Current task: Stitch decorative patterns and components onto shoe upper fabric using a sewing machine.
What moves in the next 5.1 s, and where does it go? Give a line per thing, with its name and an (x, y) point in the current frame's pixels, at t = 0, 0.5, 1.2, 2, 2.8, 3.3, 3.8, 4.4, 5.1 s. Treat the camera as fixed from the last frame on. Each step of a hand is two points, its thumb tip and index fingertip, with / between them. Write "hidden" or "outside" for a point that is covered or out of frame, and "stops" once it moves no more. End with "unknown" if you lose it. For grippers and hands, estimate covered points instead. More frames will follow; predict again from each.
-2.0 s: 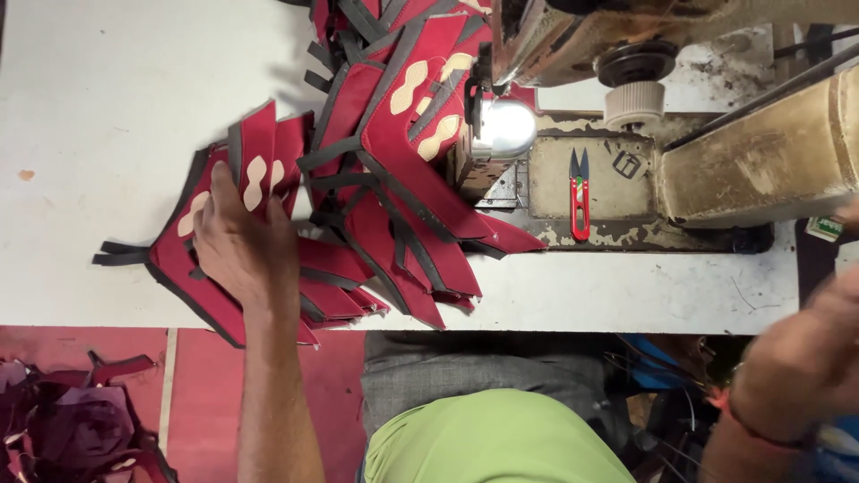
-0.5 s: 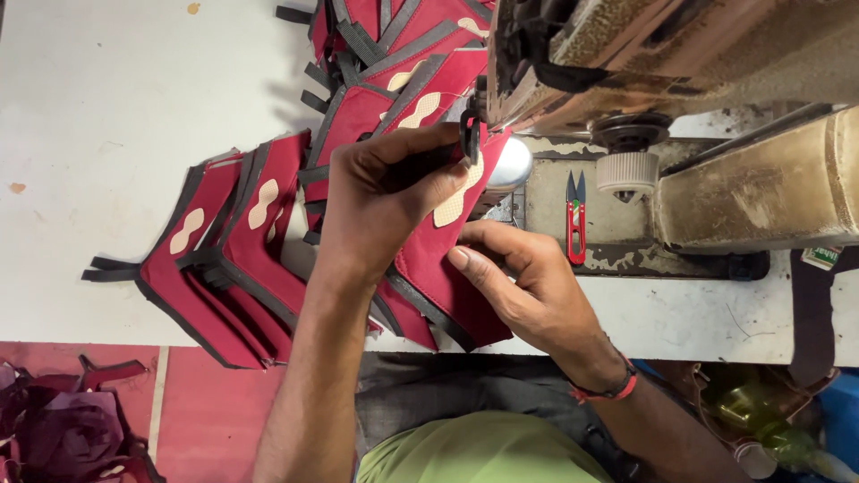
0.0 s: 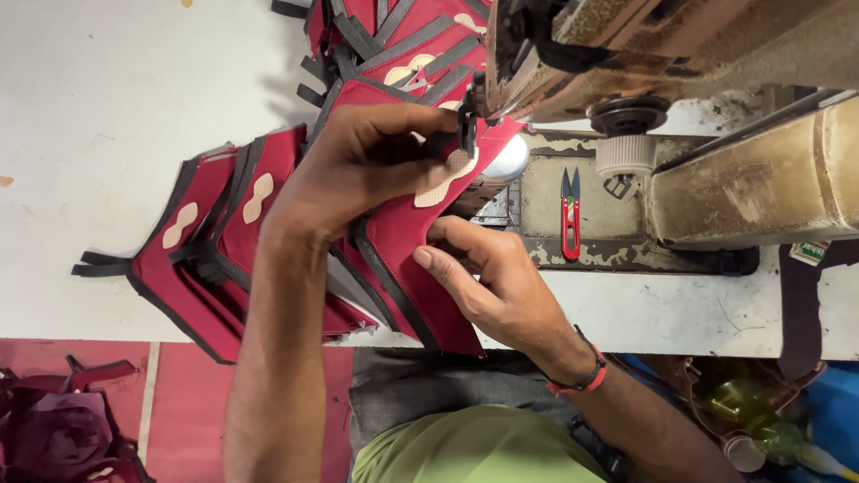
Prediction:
maroon shoe upper with cream patches: (405, 235) (411, 236) (465, 240) (456, 231) (489, 192) (484, 171) (514, 173) (468, 174) (459, 162)
left hand: (438, 181)/(460, 131) (415, 201)/(444, 133) (457, 212)/(440, 139) (454, 190)/(484, 121) (462, 178)/(437, 95) (453, 173)/(426, 84) (475, 131)/(506, 120) (434, 200)/(437, 179) (454, 217)/(444, 166)
right hand: (425, 258)/(428, 267) (433, 257)/(430, 260) (504, 259)/(495, 227) (496, 260)/(481, 231) (562, 194)/(537, 170) unknown

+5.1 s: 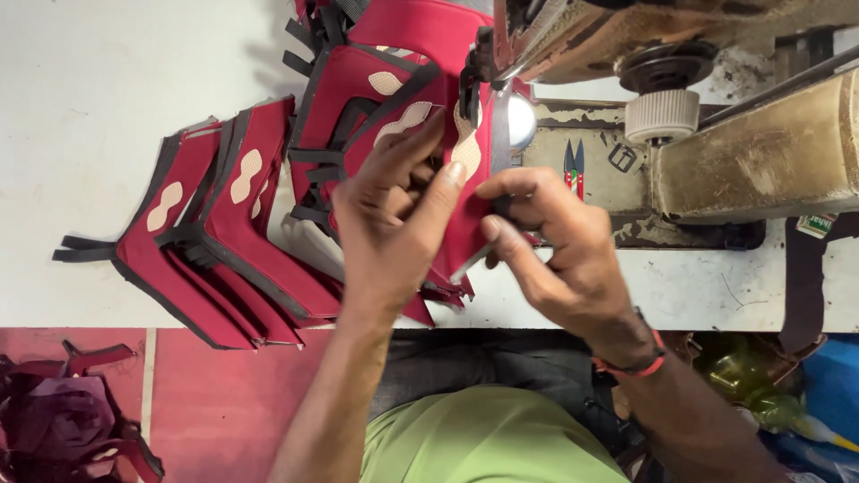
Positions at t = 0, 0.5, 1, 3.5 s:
maroon shoe upper with cream patches: (463, 114) (480, 106) (476, 121) (517, 110)
left hand: (457, 176)/(447, 118) (486, 158)/(474, 106) (463, 138)/(502, 53) outside/(477, 32)
right hand: (491, 229)/(484, 194) (529, 209)/(522, 186) (457, 214)/(455, 197) (839, 154)/outside

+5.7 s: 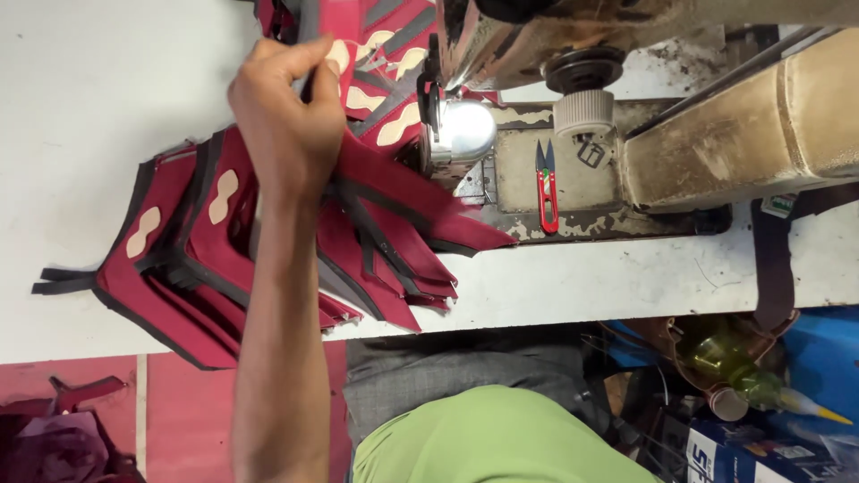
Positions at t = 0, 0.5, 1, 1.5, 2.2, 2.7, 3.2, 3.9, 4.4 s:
maroon shoe upper with cream patches: (346, 145) (317, 189) (317, 189) (317, 189) (317, 189) (317, 189) (317, 189) hidden hidden
maroon shoe upper with cream patches: (215, 246) (208, 246) (204, 243) (187, 262) (427, 220) (389, 244) (385, 234) (350, 228) (337, 223)
left hand: (325, 65)/(331, 38) (285, 134)/(263, 115) (215, 212)/(164, 167) (145, 216)/(117, 188) (434, 287)/(399, 205) (391, 242)/(364, 229) (395, 149)/(382, 106) (384, 148)/(400, 120) (381, 145)/(402, 121)

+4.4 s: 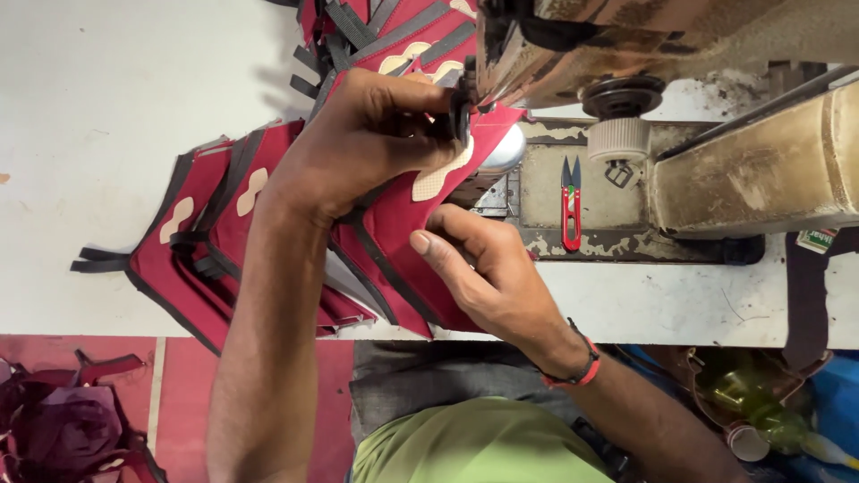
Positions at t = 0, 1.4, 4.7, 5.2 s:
maroon shoe upper with cream patches: (400, 231) (482, 229) (514, 165) (473, 153)
left hand: (445, 157)/(470, 135) (463, 191)/(440, 130) (472, 76)/(495, 67) (445, 172)/(455, 130)
right hand: (423, 246)/(428, 262) (517, 232)/(501, 208) unknown

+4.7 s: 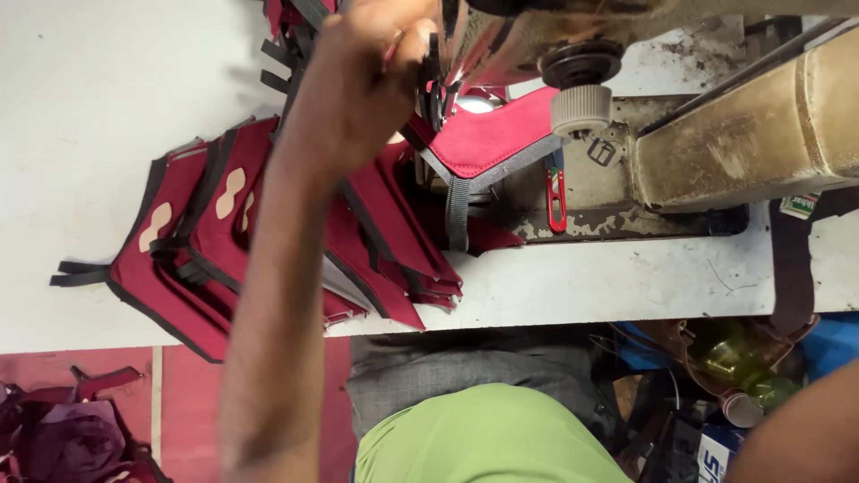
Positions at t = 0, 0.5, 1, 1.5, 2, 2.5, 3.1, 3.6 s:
maroon shoe upper with cream patches: (463, 138) (432, 130) (424, 125) (421, 116) (427, 107) (428, 119) (419, 99) (404, 91)
left hand: (410, 48)/(433, 37) (397, 150)/(403, 107) (388, 148)/(389, 126) (406, 160)/(393, 119) (417, 151)/(405, 113) (400, 127)/(431, 71) (408, 139)/(386, 59) (400, 131)/(372, 52)

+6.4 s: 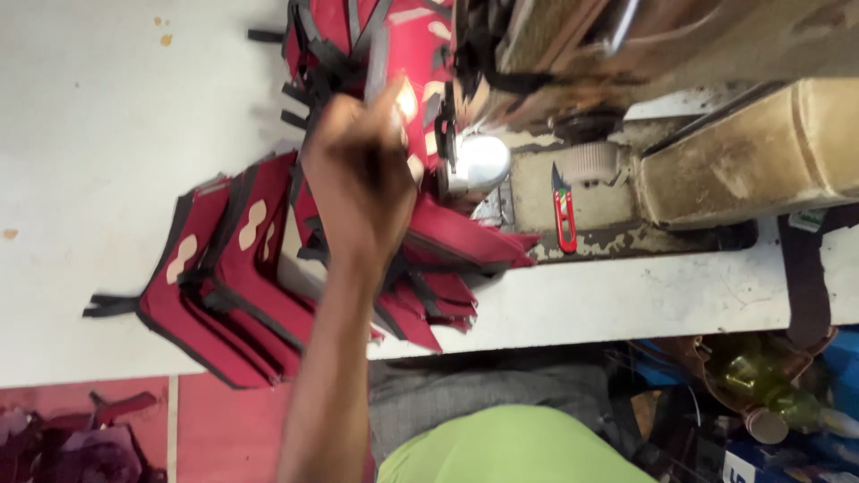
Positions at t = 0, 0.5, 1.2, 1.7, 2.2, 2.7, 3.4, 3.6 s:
maroon shoe upper with cream patches: (409, 181) (385, 203) (334, 199) stops
maroon shoe upper with cream patches: (239, 271) (239, 271) (219, 293) (197, 278) (282, 278) (393, 292) (362, 229) (357, 232)
left hand: (383, 130)/(403, 78) (371, 112)/(375, 80) (248, 245)/(212, 222) (202, 242)/(154, 192) (303, 265)/(265, 203) (390, 260)/(344, 217) (402, 164)/(402, 124) (404, 164)/(411, 130)

